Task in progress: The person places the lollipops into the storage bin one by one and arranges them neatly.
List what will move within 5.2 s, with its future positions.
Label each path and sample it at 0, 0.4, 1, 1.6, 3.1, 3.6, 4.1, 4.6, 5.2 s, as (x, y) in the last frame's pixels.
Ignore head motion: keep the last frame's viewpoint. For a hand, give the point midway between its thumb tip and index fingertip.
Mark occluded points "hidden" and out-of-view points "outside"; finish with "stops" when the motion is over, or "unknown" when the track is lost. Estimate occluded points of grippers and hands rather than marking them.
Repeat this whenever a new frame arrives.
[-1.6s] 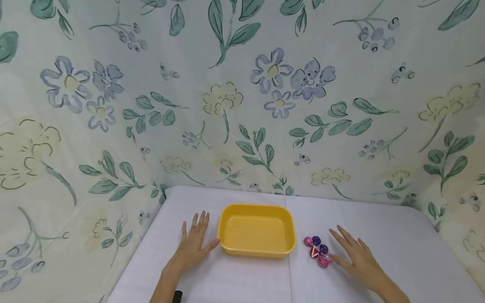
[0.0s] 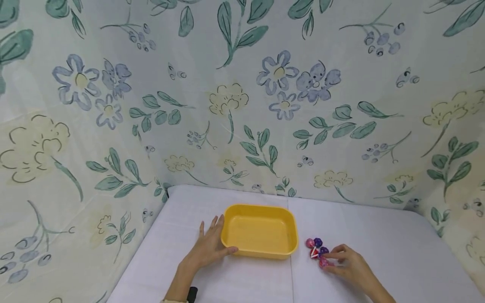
bright pink lollipop: (323, 263) (323, 264) (323, 263) (327, 255) (307, 235) (308, 241) (311, 230) (272, 215) (233, 218)
right hand: (328, 266) (324, 267) (326, 267) (329, 256) (316, 239) (312, 242) (314, 229) (275, 214) (236, 218)

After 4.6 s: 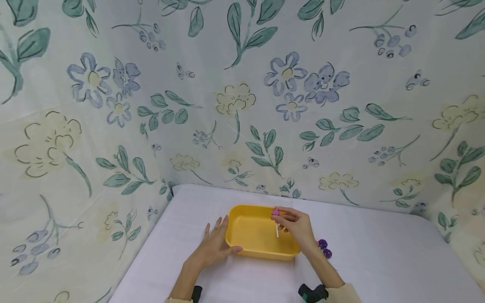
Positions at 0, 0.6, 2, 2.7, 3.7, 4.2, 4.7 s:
bright pink lollipop: (276, 214) (237, 216) (235, 226) stops
purple lollipop: (322, 244) (322, 244) (322, 244) hidden (321, 244) (321, 242) (319, 225)
right hand: (278, 213) (240, 215) (240, 227) (301, 208) (327, 244) (326, 241) (325, 226)

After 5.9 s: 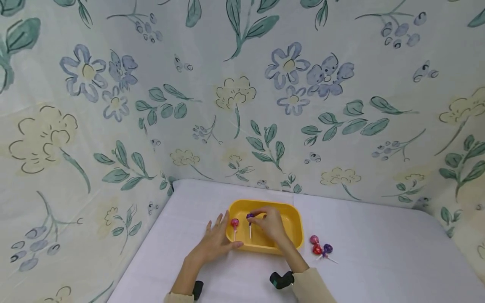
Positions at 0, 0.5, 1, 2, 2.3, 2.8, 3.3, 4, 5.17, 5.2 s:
purple lollipop: (327, 248) (327, 248) (327, 248) (327, 248) (327, 248) (329, 250) (328, 250) (331, 251) (312, 227) (309, 224)
right hand: (253, 217) (246, 220) (246, 223) (288, 212) (321, 229) (331, 245) (330, 250) (332, 253) (314, 225) (311, 224)

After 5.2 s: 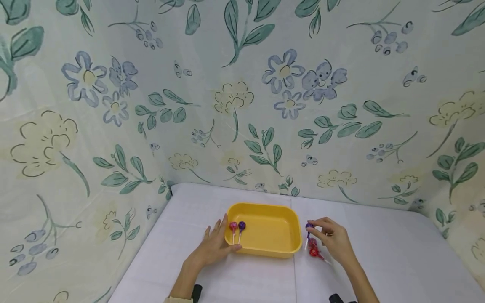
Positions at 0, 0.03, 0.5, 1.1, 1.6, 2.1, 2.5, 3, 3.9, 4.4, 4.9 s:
purple lollipop: (310, 228) (307, 225) (265, 218) (252, 224) (249, 228) stops
light pink lollipop: (312, 242) (312, 242) (312, 242) (312, 242) (312, 242) (312, 242) (312, 242) (310, 242) (312, 219) (284, 218) (264, 223)
right hand: (311, 227) (309, 225) (265, 220) (251, 225) (251, 227) (300, 212) (319, 240) (313, 242) (315, 219) (289, 218) (267, 225)

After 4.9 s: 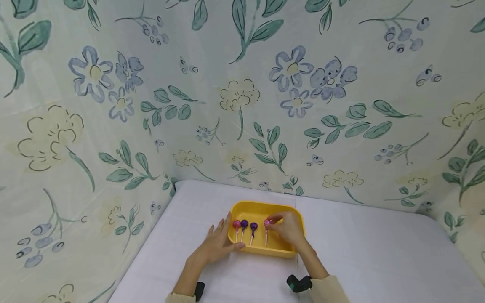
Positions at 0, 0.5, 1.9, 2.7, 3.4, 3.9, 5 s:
red lollipop: (316, 253) (316, 253) (316, 253) (312, 254) (311, 257) (310, 221) hidden
right hand: (271, 224) (264, 227) (316, 239) (312, 252) (313, 256) (313, 223) unknown

